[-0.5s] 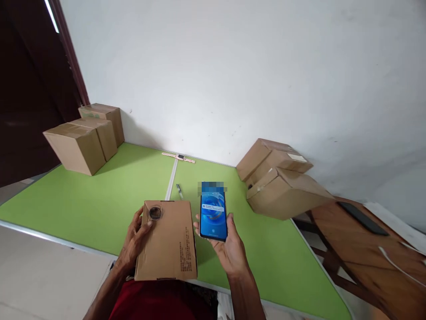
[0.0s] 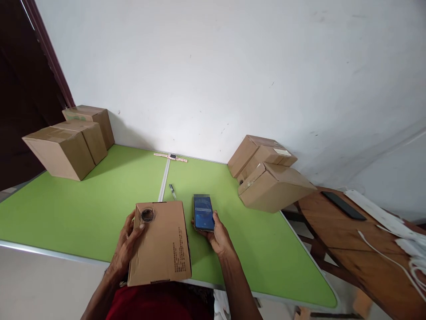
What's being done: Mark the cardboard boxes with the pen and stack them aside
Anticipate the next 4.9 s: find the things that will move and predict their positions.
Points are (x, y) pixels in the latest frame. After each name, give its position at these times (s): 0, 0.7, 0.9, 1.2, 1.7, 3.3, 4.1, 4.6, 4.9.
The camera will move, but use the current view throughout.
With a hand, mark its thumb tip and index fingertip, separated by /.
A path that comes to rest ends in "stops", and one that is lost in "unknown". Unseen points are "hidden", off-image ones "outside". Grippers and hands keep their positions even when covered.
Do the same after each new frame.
flat cardboard box with printed text: (160, 242) (154, 247) (155, 252) (187, 246) (295, 222) hidden hidden (262, 222) (262, 222)
taped cardboard box with torn corner: (59, 154) (59, 154) (59, 154) (59, 154) (59, 154) (59, 154) (117, 203) (156, 215) (153, 213)
left hand: (144, 221)/(140, 210) (145, 222)/(141, 209) (139, 220)/(141, 208) (139, 251)/(152, 194) (246, 193)/(242, 198) (35, 150)/(26, 150) (85, 221)/(98, 211) (127, 235)/(131, 209) (138, 225)/(141, 202)
right hand: (212, 209)/(203, 210) (208, 222)/(206, 217) (180, 235)/(182, 217) (223, 217)/(198, 217) (364, 251)/(331, 225) (111, 179)/(116, 177) (149, 214)/(152, 196) (173, 209)/(159, 203) unknown

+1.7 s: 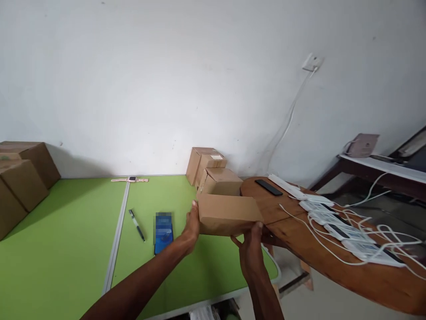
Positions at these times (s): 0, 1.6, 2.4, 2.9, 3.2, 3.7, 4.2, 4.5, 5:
flat cardboard box with printed text: (228, 215) hidden hidden (168, 225) stops
taped cardboard box with torn corner: (9, 209) (9, 209) (99, 240) (134, 239) (134, 235) (114, 236) (100, 239) (102, 241) (125, 226)
left hand: (192, 201)/(195, 206) outside outside/(23, 277) (60, 294)/(67, 257) (73, 274)/(81, 243) (26, 258)/(55, 233) (16, 263)/(50, 248) outside/(57, 245) (9, 288)/(63, 241)
right hand: (262, 222)/(251, 209) (45, 226)/(56, 221) (96, 255)/(103, 231) (124, 239)/(112, 237) unknown

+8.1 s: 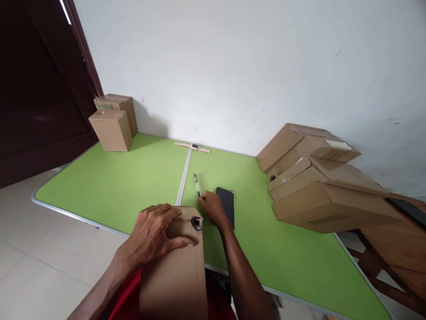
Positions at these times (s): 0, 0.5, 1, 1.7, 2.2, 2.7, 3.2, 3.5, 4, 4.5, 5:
black and clear pen: (198, 188) (246, 238) (234, 242) (208, 179) (199, 182) stops
smartphone: (226, 206) (226, 206) (226, 206) (226, 206) (226, 206) (226, 205) (229, 216) (244, 227) (201, 251) (196, 247) (240, 209)
taped cardboard box with torn corner: (174, 262) (174, 266) (173, 266) (173, 261) (173, 255) (171, 258) (171, 257) (172, 258) (157, 270) (157, 273) (171, 260)
left hand: (190, 241)/(183, 215) (191, 239)/(184, 212) (188, 236)/(182, 213) (188, 234)/(178, 215) (187, 232)/(179, 213) (183, 229)/(174, 213) (183, 228)/(174, 213) (184, 225)/(174, 212) (167, 224)/(164, 227) (172, 222)/(167, 226) (184, 229)/(174, 213)
right hand: (194, 194)/(198, 195) (209, 225)/(207, 222) (199, 227)/(195, 225) (201, 190)/(201, 194) (194, 190)/(199, 188) (214, 211)/(231, 212) (222, 216)/(220, 214) (238, 230)/(228, 219) (215, 229)/(177, 239) (215, 232)/(181, 244) (255, 204)/(227, 200)

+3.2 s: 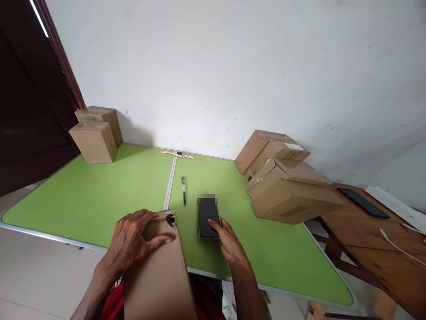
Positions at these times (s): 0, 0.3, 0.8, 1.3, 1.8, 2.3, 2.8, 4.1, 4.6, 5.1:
smartphone: (209, 218) (217, 225) (176, 250) (174, 248) (217, 209) (210, 202) stops
taped cardboard box with torn corner: (157, 267) (158, 268) (141, 285) (140, 287) (157, 271) (158, 268) (157, 271) (243, 267) (404, 260) (373, 228)
left hand: (168, 235)/(159, 220) (168, 232)/(159, 220) (152, 233)/(149, 236) (157, 230)/(152, 234) (169, 235)/(159, 221) (168, 233)/(160, 220) (167, 233)/(158, 220) (207, 288)/(191, 214) (333, 283)/(305, 211) (320, 262)/(299, 207)
right hand: (206, 219)/(205, 218) (217, 229)/(209, 221) (195, 230)/(160, 246) (195, 234)/(164, 250) (231, 204)/(208, 203) (218, 195)/(209, 198) (223, 208)/(221, 213) (245, 283)/(242, 255) (372, 274)/(380, 260) unknown

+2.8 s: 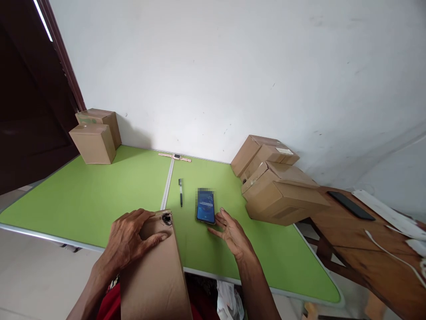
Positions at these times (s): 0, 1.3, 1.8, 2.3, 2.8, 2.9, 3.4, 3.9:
taped cardboard box with torn corner: (154, 266) (235, 259) (342, 247) (334, 225) hidden hidden hidden hidden
small cardboard box with corner hole: (93, 144) (93, 144) (93, 144) (93, 144) (93, 144) (93, 144) (105, 148) (139, 173)
left hand: (164, 232)/(156, 220) (201, 281)/(187, 213) (318, 277)/(293, 211) (307, 259)/(288, 207) (131, 168)/(120, 159) (98, 155)/(84, 151) (94, 149)/(93, 148) (115, 186)/(122, 187)
right hand: (218, 208)/(216, 213) (237, 278)/(235, 253) (352, 268)/(360, 256) unknown

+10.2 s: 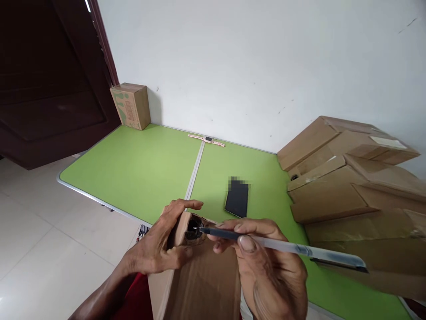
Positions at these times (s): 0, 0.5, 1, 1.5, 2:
black and clear pen: hidden hidden (297, 174) (216, 175) (218, 179)
smartphone: (237, 198) (237, 198) (237, 198) (237, 198) (254, 192)
small cardboard box with corner hole: (198, 276) (198, 277) (194, 265) (194, 252) (192, 255)
left hand: (188, 252)/(200, 207) (190, 250)/(202, 208) (184, 245)/(195, 206) (181, 232)/(189, 203) (179, 233)/(188, 204)
right hand: (243, 234)/(234, 232) (226, 239)/(220, 241) (258, 168)/(247, 174) (207, 179)/(211, 177) (224, 199)/(244, 202)

